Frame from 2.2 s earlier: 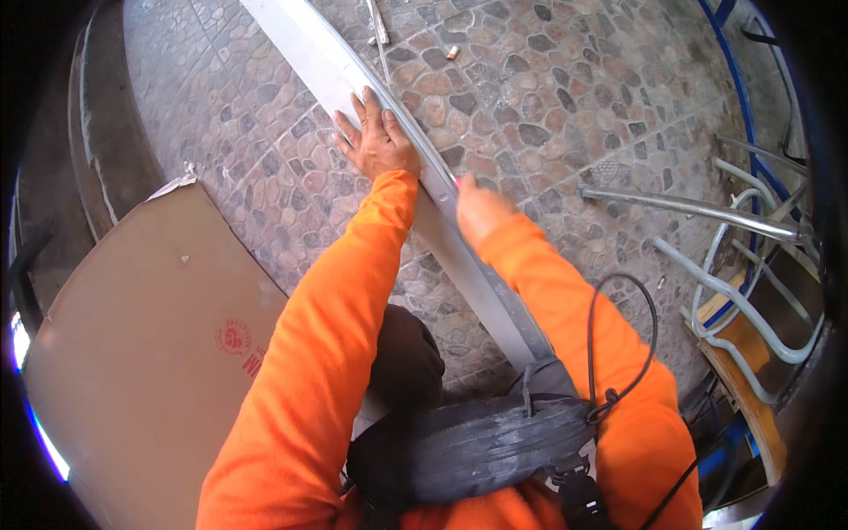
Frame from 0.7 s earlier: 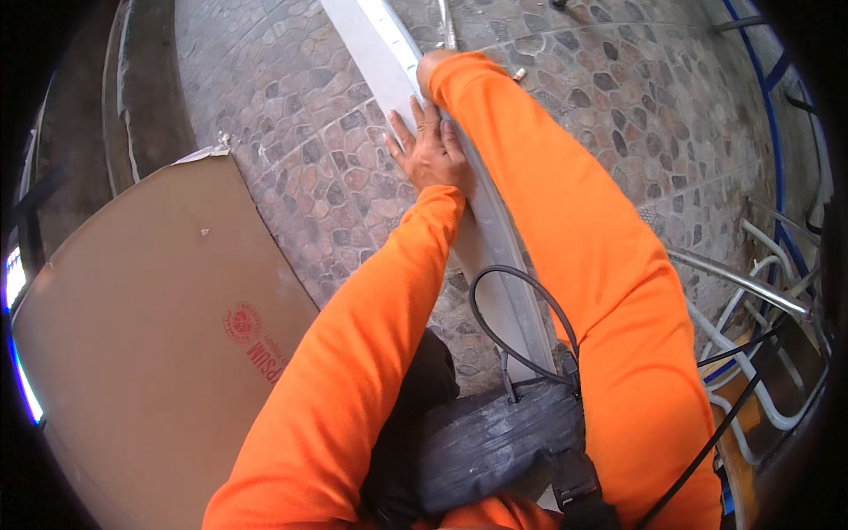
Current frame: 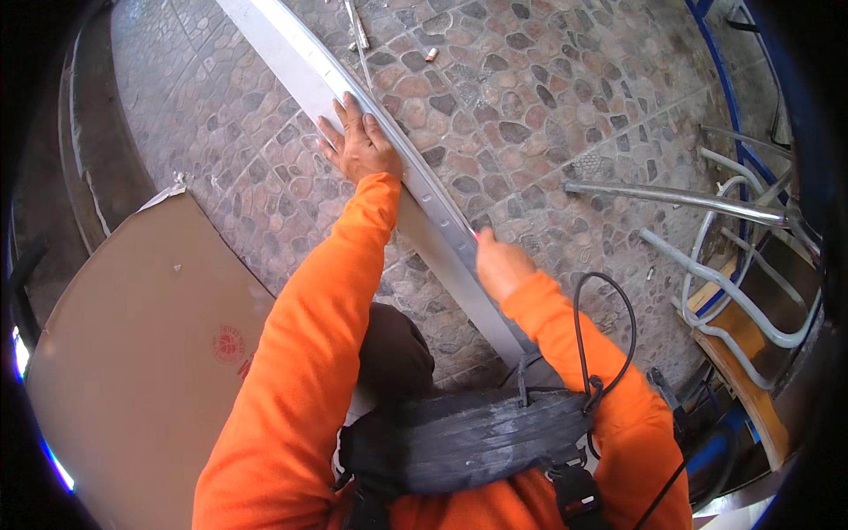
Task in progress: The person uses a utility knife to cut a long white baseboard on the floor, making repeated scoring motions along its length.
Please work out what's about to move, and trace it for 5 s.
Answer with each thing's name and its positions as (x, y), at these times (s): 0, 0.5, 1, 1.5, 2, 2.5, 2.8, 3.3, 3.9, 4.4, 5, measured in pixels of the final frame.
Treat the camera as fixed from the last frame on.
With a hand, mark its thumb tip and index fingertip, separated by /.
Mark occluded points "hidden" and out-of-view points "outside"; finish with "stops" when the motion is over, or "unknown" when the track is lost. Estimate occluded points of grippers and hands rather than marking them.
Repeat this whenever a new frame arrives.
red utility knife: (477, 237) (346, 56) (413, 140) (492, 246) (439, 168) (384, 97) (355, 62) (405, 138) (361, 61) (392, 119) (428, 155)
right hand: (488, 246)/(493, 240) (353, 84)/(361, 71) (415, 154)/(426, 151) (496, 257)/(499, 244) (351, 101)/(362, 75) (381, 123)/(396, 118) (366, 90)/(376, 79) (405, 145)/(418, 145) (368, 86)/(377, 70) (384, 128)/(399, 128) (437, 167)/(444, 152)

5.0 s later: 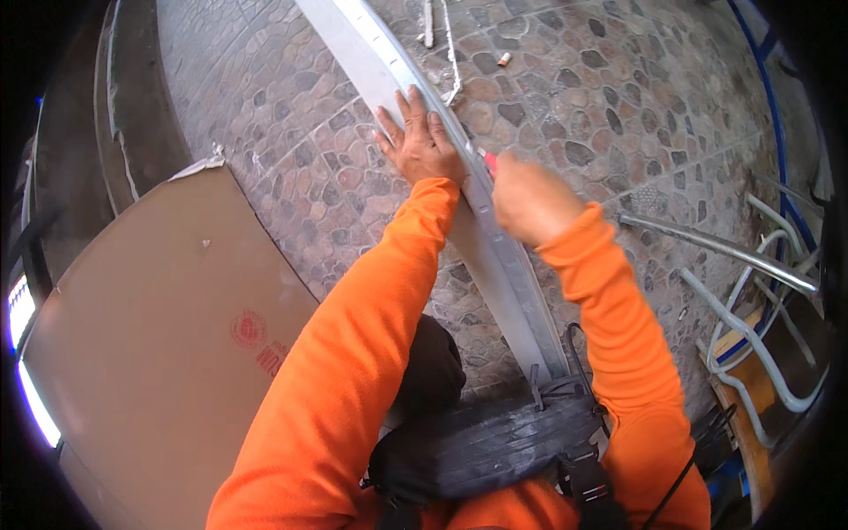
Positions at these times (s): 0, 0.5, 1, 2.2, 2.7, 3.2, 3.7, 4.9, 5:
red utility knife: (490, 163) (413, 53) (452, 80) (490, 141) (522, 228) (541, 294) (510, 218) (461, 121) (465, 129)
right hand: (498, 177)/(507, 161) (418, 101)/(422, 83) (451, 108)/(471, 86) (494, 166)/(504, 162) (464, 155)/(474, 160) (548, 313)/(552, 306) (523, 242)/(527, 236) (467, 137)/(479, 131) (443, 118)/(464, 111)

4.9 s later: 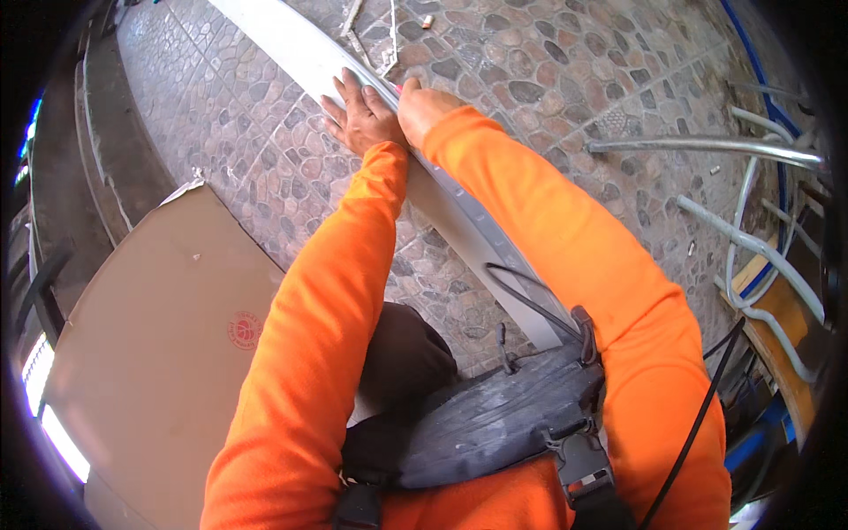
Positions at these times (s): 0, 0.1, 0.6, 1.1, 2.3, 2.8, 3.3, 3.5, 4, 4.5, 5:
red utility knife: (399, 90) (404, 96) (431, 129) (457, 163) (533, 252) (536, 246) (556, 251) (514, 219) (505, 217) (583, 331) (534, 249)
left hand: (372, 89)/(348, 72) (368, 87)/(343, 71) (376, 87)/(348, 69) (366, 90)/(341, 73) (363, 90)/(341, 74) (335, 92)/(307, 72) (458, 200)/(399, 127) (466, 215)/(405, 144) (470, 214)/(409, 136) (463, 207)/(408, 134) (492, 237)/(425, 167)
right hand: (407, 103)/(421, 96) (381, 91)/(403, 81) (371, 92)/(393, 82) (471, 182)/(477, 173) (531, 260)/(545, 253) (532, 244)/(540, 239) (553, 259)/(560, 242) (523, 237)/(527, 227) (515, 231)/(518, 218) (588, 341)/(590, 329) (544, 272)/(545, 257)

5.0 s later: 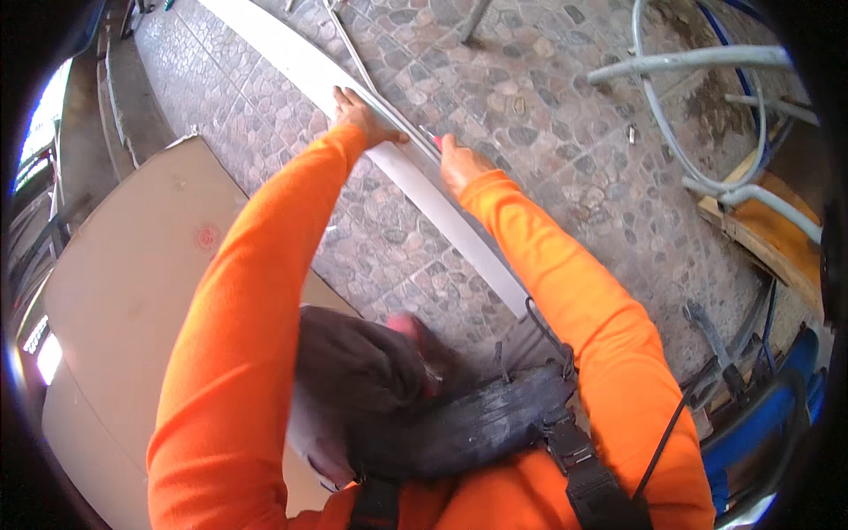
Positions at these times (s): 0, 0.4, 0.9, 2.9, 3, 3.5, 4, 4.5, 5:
red utility knife: (437, 142) (463, 173) (493, 210) (517, 242) (524, 250) (401, 102) (441, 150) (507, 197) (462, 151)
left hand: (403, 140)/(342, 89) (398, 130)/(351, 88) (411, 139)/(349, 83) (405, 138)/(345, 85) (406, 138)/(346, 85) (403, 135)/(341, 87) (412, 139)/(353, 85) (409, 141)/(347, 86) (390, 120)/(342, 81)
right hand: (450, 161)/(454, 152) (387, 100)/(398, 98) (503, 227)/(508, 215) (522, 248)/(529, 250) (529, 254)/(537, 260) (411, 102)/(423, 118) (454, 155)/(461, 153) (513, 213)/(517, 201) (395, 97)/(406, 115)

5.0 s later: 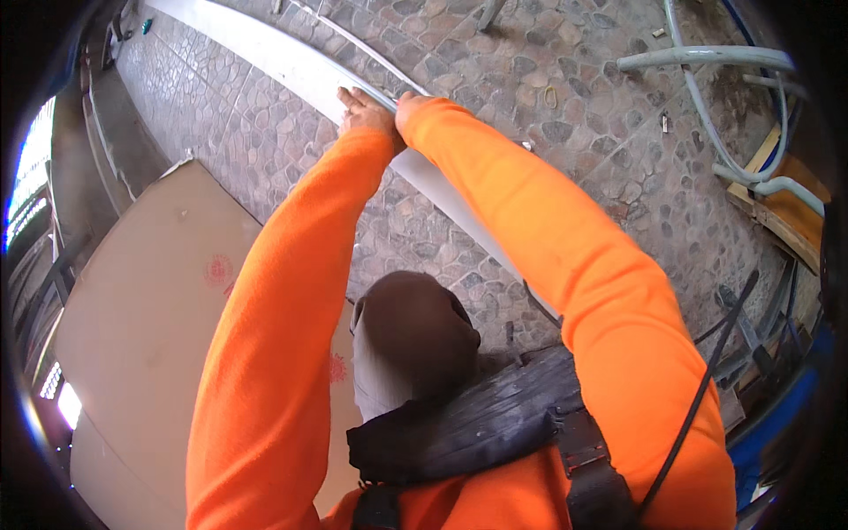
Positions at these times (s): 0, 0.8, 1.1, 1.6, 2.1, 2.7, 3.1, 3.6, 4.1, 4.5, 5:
red utility knife: (490, 154) (397, 84) (424, 114) (491, 175) (469, 148) (441, 115) (463, 155) (563, 265) (590, 286) (556, 230) (520, 210)
left hand: (406, 124)/(348, 86) (426, 128)/(358, 89) (426, 138)/(358, 92) (430, 145)/(355, 90) (420, 130)/(359, 90) (424, 146)/(346, 92) (424, 146)/(346, 92) (411, 141)/(338, 89) (409, 133)/(338, 85) (403, 135)/(339, 86) (421, 140)/(343, 88)
right hand: (411, 100)/(423, 118) (415, 99)/(424, 97) (437, 119)/(452, 130) (506, 189)/(509, 181) (403, 90)/(414, 101) (454, 127)/(461, 122) (473, 157)/(479, 162) (571, 279)/(572, 269) (595, 293)/(598, 298) (565, 249)/(569, 236) (530, 220)/(533, 215)

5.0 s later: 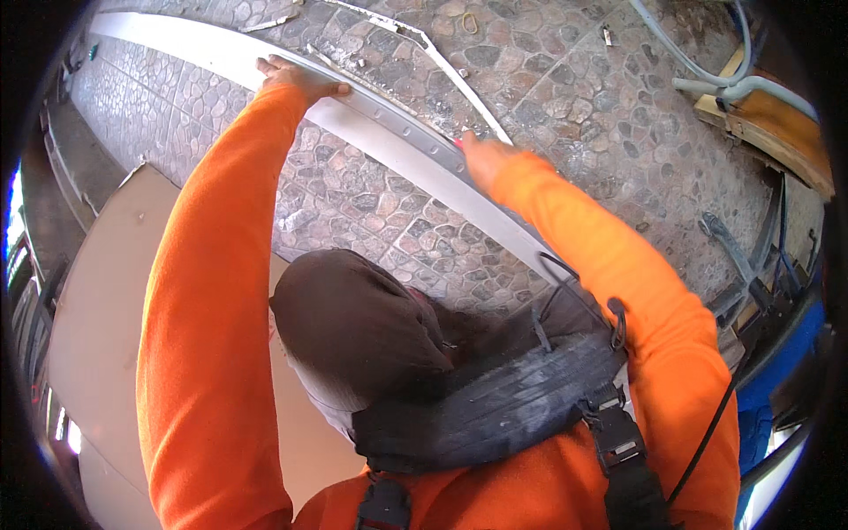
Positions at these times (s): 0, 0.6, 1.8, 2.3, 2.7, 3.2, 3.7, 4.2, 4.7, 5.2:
red utility knife: (460, 143) (380, 86) (389, 93) (443, 129) (377, 90) (467, 136) (381, 84) (453, 121) (498, 188) (498, 178)
left hand: (347, 92)/(266, 60) (350, 92)/(268, 58) (350, 90)/(269, 56) (345, 100)/(266, 66) (347, 95)/(268, 58) (350, 94)/(268, 59) (354, 95)/(274, 59) (347, 93)/(265, 58) (324, 97)/(274, 63) (296, 86)/(233, 62)
right hand: (470, 150)/(477, 147) (394, 98)/(399, 87) (408, 108)/(407, 98) (462, 142)/(467, 134) (396, 103)/(397, 92) (484, 154)/(485, 144) (397, 89)/(410, 100) (468, 134)/(469, 125) (502, 196)/(509, 180) (500, 188)/(514, 175)

